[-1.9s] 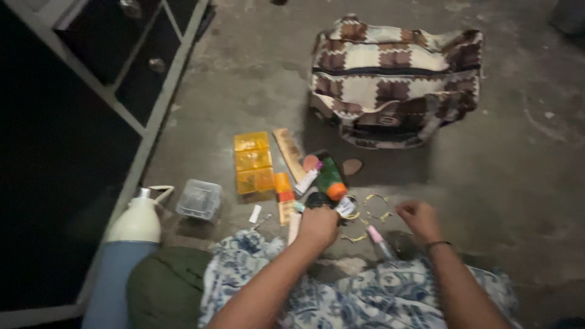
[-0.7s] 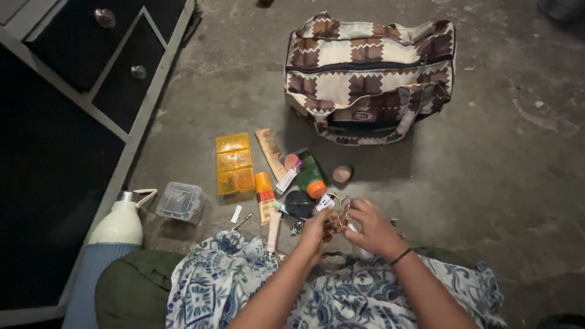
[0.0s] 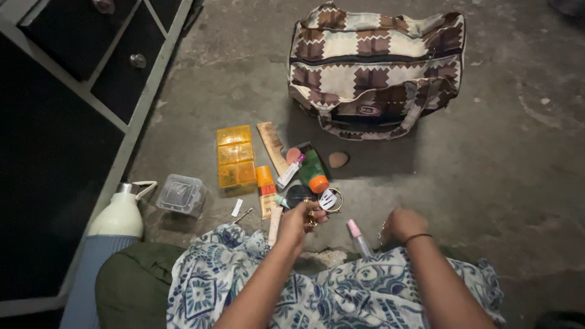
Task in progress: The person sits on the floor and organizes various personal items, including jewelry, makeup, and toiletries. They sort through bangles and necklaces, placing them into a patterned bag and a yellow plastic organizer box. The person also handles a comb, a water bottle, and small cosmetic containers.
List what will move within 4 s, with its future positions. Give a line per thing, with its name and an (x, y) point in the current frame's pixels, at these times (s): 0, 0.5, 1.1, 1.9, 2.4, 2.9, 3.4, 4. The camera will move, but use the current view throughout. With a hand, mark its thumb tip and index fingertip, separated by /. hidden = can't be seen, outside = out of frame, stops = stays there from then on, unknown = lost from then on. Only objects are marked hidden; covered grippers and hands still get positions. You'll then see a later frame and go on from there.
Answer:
bunch of gold bangles: (311, 218) (313, 217) (320, 223) (290, 207) (312, 210) (343, 194) (375, 193) (365, 192)
left hand: (306, 204)/(318, 207) (302, 200)/(323, 208) (303, 199)/(330, 212) (301, 206)/(305, 209) (321, 209)/(325, 214) (349, 194)/(350, 200) (366, 180)/(373, 186) (347, 168)/(358, 177)
right hand: (387, 227)/(392, 224) (374, 223)/(380, 219) (378, 221)/(382, 218) (346, 221)/(340, 214) (359, 200)/(362, 200) (358, 203)/(358, 200) (392, 187)/(376, 185) (384, 189)/(377, 194)

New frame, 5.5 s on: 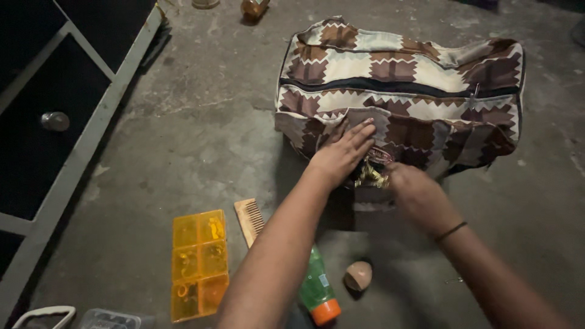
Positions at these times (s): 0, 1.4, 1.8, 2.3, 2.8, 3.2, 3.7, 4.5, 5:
bunch of gold bangles: (373, 175) (362, 180) (358, 181) hidden hidden hidden hidden hidden hidden
left hand: (358, 157)/(373, 137) (355, 158)/(371, 139) (355, 161)/(370, 140) (358, 162)/(370, 142) (368, 196)/(368, 179) (220, 278)/(222, 269) (213, 306)/(219, 295) outside (254, 324)/(261, 305)
right hand: (395, 184)/(391, 174) (382, 185)/(375, 180) (374, 194)/(365, 182) (359, 204)/(361, 194) (386, 247)/(366, 225) outside outside outside outside

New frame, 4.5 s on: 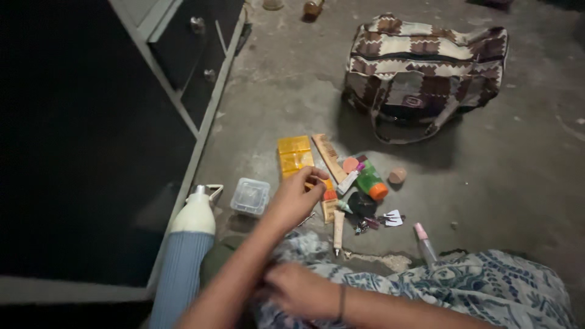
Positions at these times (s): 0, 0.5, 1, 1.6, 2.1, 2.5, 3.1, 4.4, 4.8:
yellow plastic organizer box: (296, 157) (296, 157) (296, 157) (296, 157) (296, 157) (296, 157) (296, 157) (309, 163) (345, 171)
orange-capped sunscreen tube: (329, 199) (329, 199) (322, 184) (367, 204) (485, 196) (481, 206) hidden (478, 216) (478, 216)
left hand: (321, 188)/(321, 179) (333, 180)/(335, 174) (299, 195)/(300, 193) (330, 200)/(328, 196) (347, 226)/(345, 220) (385, 200)/(384, 196) (314, 209)/(313, 203) (297, 179)/(295, 179) (338, 194)/(325, 183)
right hand: (267, 301)/(259, 291) (332, 294)/(324, 294) (320, 194)/(322, 189) (370, 192)/(367, 192) (477, 203)/(491, 189) (471, 212)/(484, 198) (463, 203)/(464, 188) (333, 180)/(333, 172) (365, 200)/(362, 192)

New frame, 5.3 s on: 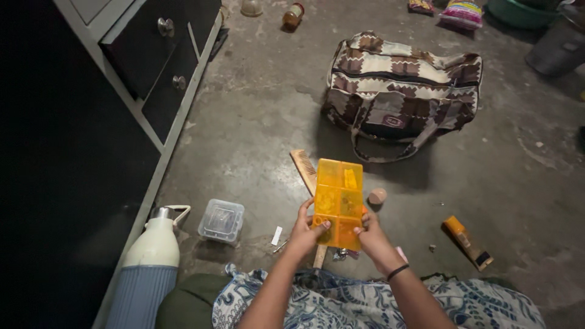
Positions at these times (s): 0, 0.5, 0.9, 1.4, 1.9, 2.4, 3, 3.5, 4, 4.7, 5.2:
yellow plastic organizer box: (338, 204) (330, 200) (342, 209) (344, 211) (350, 220) (352, 227) (354, 253) (346, 226) (321, 198) (305, 194) (316, 195)
left hand: (328, 223)/(313, 198) (319, 215)/(308, 194) (323, 218)/(319, 196) (325, 221)/(319, 199) (329, 227)/(324, 201) (331, 230)/(329, 206) (339, 247)/(342, 227) (327, 226)/(324, 207) (308, 219)/(302, 193) (304, 215)/(314, 202) (298, 212)/(288, 191)
right hand: (354, 227)/(358, 215) (351, 218)/(358, 203) (363, 212)/(368, 199) (371, 205)/(373, 194) (379, 207)/(388, 195) (380, 197)/(391, 178) (364, 209)/(365, 205) (400, 192)/(399, 187) (353, 206)/(348, 205) (337, 203)/(323, 208) (336, 208)/(335, 198)

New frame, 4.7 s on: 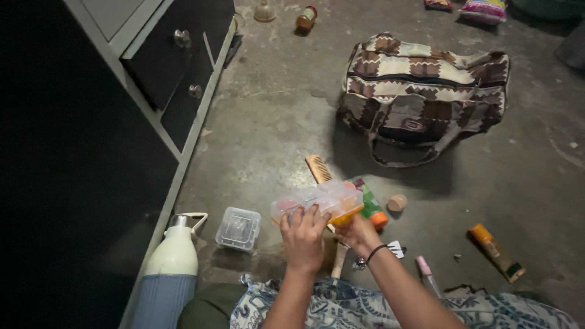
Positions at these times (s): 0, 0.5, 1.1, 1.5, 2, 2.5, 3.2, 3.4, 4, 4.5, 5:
yellow plastic organizer box: (318, 203) (330, 204) (330, 198) (325, 193) (324, 196) (312, 196) (313, 198) (315, 199) (312, 201) (319, 201) (313, 197)
left hand: (318, 225)/(327, 212) (311, 222)/(300, 201) (319, 225)/(320, 204) (307, 218)/(296, 198) (306, 213)/(290, 198) (301, 213)/(285, 199) (301, 214)/(288, 201) (300, 215)/(288, 201) (299, 217)/(288, 202) (303, 218)/(294, 202) (298, 215)/(288, 201)
right hand: (352, 209)/(337, 214) (351, 216)/(349, 205) (344, 218)/(335, 216) (353, 213)/(347, 206) (328, 233)/(333, 220) (336, 236)/(330, 226) (331, 239)/(333, 218) (332, 248)/(329, 220) (337, 240)/(334, 221) (329, 237)/(327, 216) (333, 239)/(329, 217)

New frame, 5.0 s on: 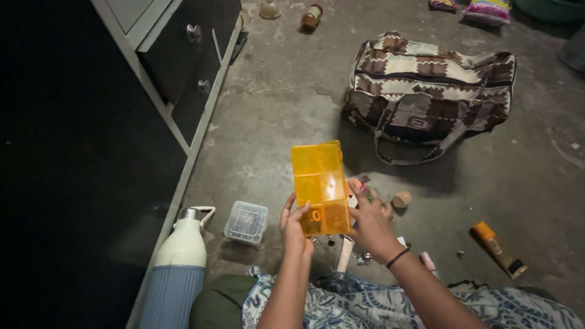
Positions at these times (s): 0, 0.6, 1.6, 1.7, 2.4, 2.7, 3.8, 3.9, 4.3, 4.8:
yellow plastic organizer box: (321, 189) (324, 190) (314, 187) (316, 187) (295, 188) (298, 186) (363, 212) (367, 225) (363, 247) (359, 231)
round brown makeup puff: hidden hidden hidden hidden (376, 215) (374, 216) (417, 184) (421, 181) (500, 217) (502, 225)
left hand: (306, 207)/(295, 193) (309, 207)/(299, 193) (300, 205)/(294, 195) (301, 206)/(294, 196) (289, 206)/(286, 200) (289, 205)/(282, 200) (344, 218)/(329, 192) (350, 225)/(338, 198) (351, 234)/(342, 206) (341, 223)/(333, 204)
right hand: (340, 231)/(337, 210) (343, 224)/(343, 213) (355, 223)/(359, 206) (348, 225)/(349, 204) (392, 211)/(382, 209) (388, 213)/(387, 205) (383, 220)/(379, 197) (370, 224)/(365, 197) (373, 237)/(364, 212) (369, 228)/(375, 226)

